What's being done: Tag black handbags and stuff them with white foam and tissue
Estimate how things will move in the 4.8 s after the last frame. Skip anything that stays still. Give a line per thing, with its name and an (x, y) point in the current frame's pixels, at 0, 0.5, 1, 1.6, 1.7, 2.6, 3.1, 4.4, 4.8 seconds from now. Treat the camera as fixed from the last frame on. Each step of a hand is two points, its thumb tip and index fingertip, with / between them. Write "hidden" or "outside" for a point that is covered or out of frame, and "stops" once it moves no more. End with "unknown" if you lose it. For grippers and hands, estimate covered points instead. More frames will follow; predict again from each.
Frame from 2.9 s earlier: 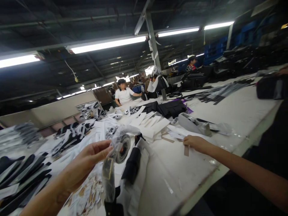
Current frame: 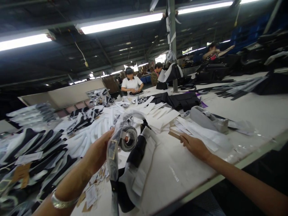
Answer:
brown and white paper strip: (175, 135) (168, 141) (170, 169) (189, 172) (181, 171) (183, 183) (174, 185) (175, 153) (186, 151)
right hand: (181, 138)/(178, 140) (171, 148)/(171, 152) (173, 168)/(174, 181) (192, 179)/(175, 171) (185, 176)/(173, 166) (178, 189)/(184, 203) (179, 190)/(171, 192) (177, 149)/(170, 153) (179, 141)/(180, 148)

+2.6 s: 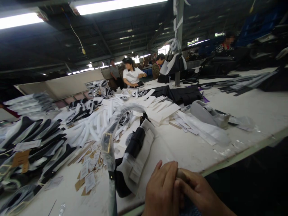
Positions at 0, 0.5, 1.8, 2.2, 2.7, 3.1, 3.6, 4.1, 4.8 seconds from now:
brown and white paper strip: (180, 174) (171, 175) (174, 146) (184, 144) (172, 140) (181, 131) (174, 137) (183, 134) (179, 130)
spare brown paper strips: hidden hidden hidden (164, 141) (166, 138) (164, 139) (167, 138) (166, 138) (168, 132)
left hand: (178, 183)/(178, 165) (163, 158)/(174, 156) (178, 148)/(175, 148) (169, 141)/(169, 144) (174, 141)/(176, 145) (169, 139)/(173, 140) (174, 142)/(176, 149) (174, 141)/(173, 147) (178, 135)/(176, 139)
right hand: (175, 179)/(179, 192) (175, 180)/(167, 182) (175, 142)/(168, 146) (178, 134)/(178, 141) (172, 138)/(171, 144) (179, 130)/(179, 126) (170, 137)/(172, 142) (180, 130)/(179, 128) (180, 128)/(178, 133)

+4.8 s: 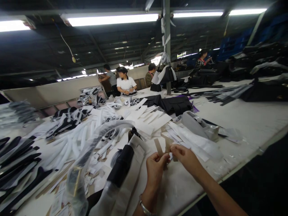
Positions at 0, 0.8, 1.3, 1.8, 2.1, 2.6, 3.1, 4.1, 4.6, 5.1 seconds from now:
black handbag with wrapped handle: (118, 178) (118, 178) (118, 178) (118, 178) (110, 180) (107, 187) (106, 189) (103, 193) (108, 192) (103, 196)
coiled strap in plastic wrap: hidden hidden hidden (111, 148) (99, 148) (92, 161) (94, 163) hidden hidden hidden
brown and white paper strip: (170, 147) (166, 157) (129, 167) (136, 166) (130, 157) (106, 144) (114, 148) (97, 147) (87, 146) (93, 145)
spare brown paper strips: (159, 148) (156, 164) hidden hidden hidden hidden hidden hidden hidden hidden
left hand: (169, 153)/(168, 156) (65, 207)/(70, 186) unknown
right hand: (171, 146)/(169, 150) (164, 160)/(160, 164) (128, 182)/(131, 184) (137, 176)/(137, 177) (129, 166)/(128, 166) (101, 148)/(100, 145) (113, 162)/(114, 155) (110, 148)/(99, 158) (94, 151)/(92, 161) (101, 152)/(100, 160)

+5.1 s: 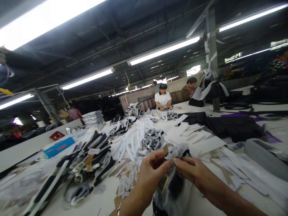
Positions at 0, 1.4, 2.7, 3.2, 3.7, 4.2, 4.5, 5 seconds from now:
black handbag with wrapped handle: (171, 192) (185, 193) hidden hidden hidden (181, 195) (179, 195) (178, 193)
brown and white paper strip: (167, 152) (174, 163) hidden hidden hidden (174, 161) stops
left hand: (172, 162)/(167, 152) (171, 165)/(174, 157) unknown
right hand: (176, 159)/(171, 164) (173, 164)/(177, 173) outside outside outside (184, 168)/(183, 176) (176, 163)/(179, 175) (180, 164)/(181, 175)

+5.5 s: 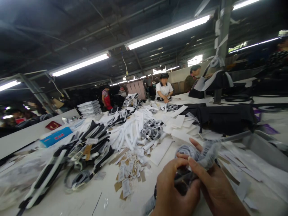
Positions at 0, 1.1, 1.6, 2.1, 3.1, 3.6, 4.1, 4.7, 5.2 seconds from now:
black handbag with wrapped handle: (184, 183) (179, 170) (182, 176) (182, 176) (182, 176) (182, 176) (182, 176) (182, 176) (191, 182)
brown hang tag with string: hidden hidden hidden hidden (165, 162) (175, 164) (187, 162) (226, 196) (215, 191)
left hand: (196, 182)/(189, 165) (149, 178)/(151, 174) (141, 159)/(139, 156) (129, 136)/(129, 135) (145, 141)/(145, 138) (168, 154)/(167, 143) (167, 142)/(165, 141) (190, 150)/(188, 144) (184, 165)/(185, 164)
right hand: (188, 154)/(191, 141) (180, 136)/(179, 139) (186, 133)/(185, 124) (185, 161)/(180, 151) (160, 140)/(158, 148) (166, 146)/(167, 155) (183, 164)/(181, 146) (212, 165)/(208, 174) (191, 170)/(183, 169)

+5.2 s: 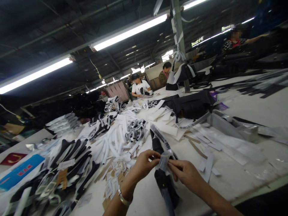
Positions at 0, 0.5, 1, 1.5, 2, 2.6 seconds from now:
black handbag with wrapped handle: (165, 177) (163, 179) (150, 175) (150, 175) (143, 179) (135, 190)
brown hang tag with string: (182, 179) (176, 177) (171, 175) (169, 167) (163, 161) (161, 169)
left hand: (161, 160)/(163, 158) (165, 164)/(166, 162) (149, 164)/(151, 167) (159, 164)/(161, 160) (156, 160)/(159, 156) (158, 167)/(157, 160)
right hand: (166, 163)/(162, 164) (163, 162)/(164, 173) (173, 172)/(172, 168) (170, 166)/(167, 165) (163, 158)/(163, 148) (164, 166)/(156, 164)

